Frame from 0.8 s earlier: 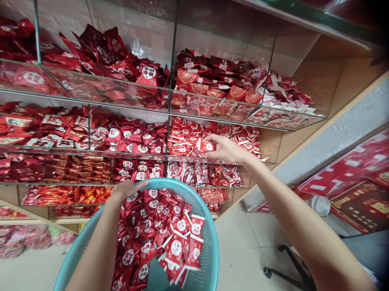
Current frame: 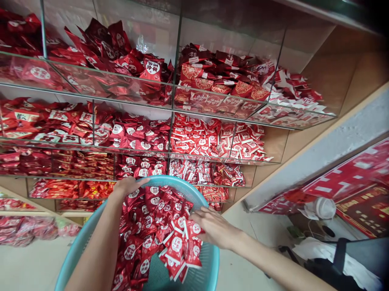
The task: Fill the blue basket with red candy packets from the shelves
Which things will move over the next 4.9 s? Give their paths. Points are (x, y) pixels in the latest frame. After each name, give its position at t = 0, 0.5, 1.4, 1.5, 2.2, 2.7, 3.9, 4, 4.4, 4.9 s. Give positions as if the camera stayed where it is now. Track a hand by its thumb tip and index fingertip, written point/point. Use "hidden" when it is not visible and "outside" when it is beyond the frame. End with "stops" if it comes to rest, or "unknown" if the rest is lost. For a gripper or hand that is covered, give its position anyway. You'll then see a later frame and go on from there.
blue plastic basket: (145, 240) (145, 239) (145, 231) (146, 229) (150, 221) (149, 222) (143, 239) (143, 239) (142, 241) (143, 242)
red candy packet with white edges: (195, 230) (195, 226) (188, 247) (188, 246) (192, 233) (192, 234) (194, 235) (194, 234) (191, 232) (191, 233)
pair of red candy packets with white edges: hidden hidden hidden hidden hidden hidden (207, 185) (200, 213) (204, 232) (213, 226)
right hand: (199, 235)/(193, 225) (194, 232)/(197, 221) (183, 257)/(191, 234) (182, 255)/(193, 232) (201, 158)/(208, 145) (213, 147)/(210, 142) (211, 181)/(210, 176) (203, 207)/(200, 202) (199, 234)/(198, 225) (208, 224)/(201, 212)

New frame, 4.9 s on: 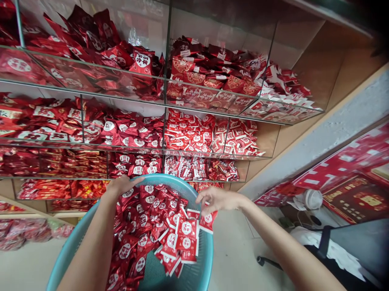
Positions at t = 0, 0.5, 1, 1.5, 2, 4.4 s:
blue plastic basket: (139, 239) (138, 237) (141, 227) (143, 220) (142, 227) (142, 226)
pair of red candy packets with white edges: (207, 220) (189, 211) (186, 212) stops
red candy packet with white edges: hidden hidden hidden hidden (206, 137) (193, 226)
right hand: (202, 218)/(196, 207) (189, 207)/(188, 204) (199, 174)/(198, 174) (202, 136)/(204, 143) (205, 139)/(204, 143) (181, 147)/(189, 149)

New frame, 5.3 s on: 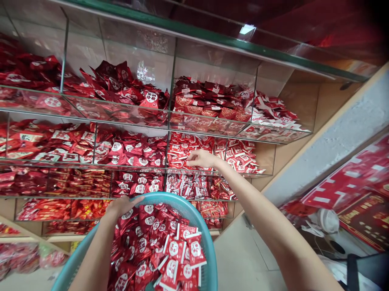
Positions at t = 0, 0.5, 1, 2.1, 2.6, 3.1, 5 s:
right hand: (190, 165)/(189, 163) (193, 170)/(190, 163) (188, 165)/(187, 159) (201, 164)/(196, 168) (192, 165)/(193, 166) (201, 169)/(193, 165) (199, 166)/(211, 170)

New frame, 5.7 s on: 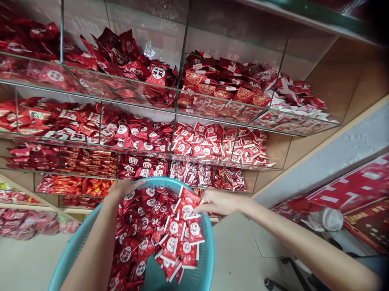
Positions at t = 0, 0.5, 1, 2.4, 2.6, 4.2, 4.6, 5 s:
blue plastic basket: (140, 241) (139, 243) (139, 244) (142, 233) (143, 228) (140, 239) (139, 246) (138, 245)
red candy packet with white edges: (195, 230) (191, 229) (187, 230) hidden hidden hidden hidden hidden
small bunch of red candy packets with white edges: (188, 205) (189, 245) (187, 245) (185, 249) (185, 249) (187, 250) (188, 252) hidden
red candy packet with white edges: hidden hidden hidden hidden hidden (185, 141) (186, 192) (188, 218)
right hand: (196, 212)/(208, 218) (199, 245)/(206, 254) (193, 243)/(203, 252) (197, 143)/(202, 137) (192, 153)/(197, 139) (187, 149)/(185, 139) (187, 198)/(182, 179) (182, 245)/(175, 221)

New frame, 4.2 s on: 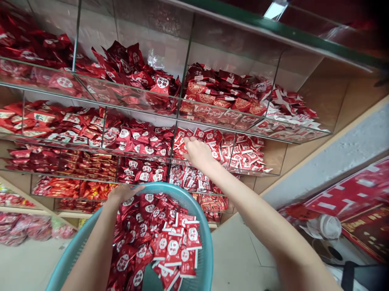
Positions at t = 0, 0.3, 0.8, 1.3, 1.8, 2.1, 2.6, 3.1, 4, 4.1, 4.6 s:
blue plastic basket: (138, 243) (137, 251) (136, 250) (132, 259) (134, 257) (133, 258) (134, 262) (132, 265) (158, 272) (167, 271) (197, 276)
red candy packet with white edges: (185, 145) (186, 195) (187, 222) (188, 226) (189, 227) (190, 228) (191, 238) (190, 241) hidden hidden hidden
left hand: (146, 185)/(131, 192) (146, 187)/(130, 193) (147, 187)/(131, 195) (147, 188)/(130, 194) (147, 188)/(130, 194) (146, 188)/(130, 194) (146, 189)/(128, 194) (143, 190)/(127, 196) (179, 190)/(161, 190) (191, 192)/(173, 191) (223, 208)/(207, 200)
right hand: (188, 153)/(186, 144) (187, 202)/(182, 183) (181, 250)/(174, 225) (184, 258)/(178, 232) (184, 262)/(176, 237) (185, 261)/(179, 237) (192, 248)/(188, 228) (194, 254)/(189, 236) (212, 204)/(210, 194) (208, 201)/(203, 193) (224, 214)/(221, 217)

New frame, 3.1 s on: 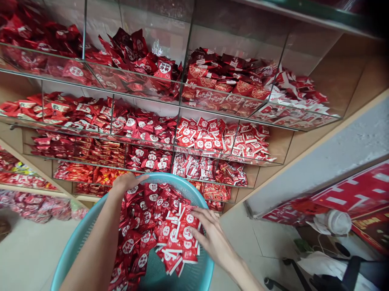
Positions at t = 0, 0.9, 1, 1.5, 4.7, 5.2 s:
blue plastic basket: (140, 238) (162, 243) (170, 244) (197, 250) (222, 243) (239, 236)
left hand: (148, 175)/(134, 181) (182, 175)/(165, 176) (193, 178)/(176, 177) (224, 193)/(208, 187) (229, 190)/(221, 187) (235, 190)/(229, 185)
right hand: (193, 229)/(189, 215) (212, 189)/(212, 180) (209, 186)/(205, 179) (224, 199)/(221, 202) unknown

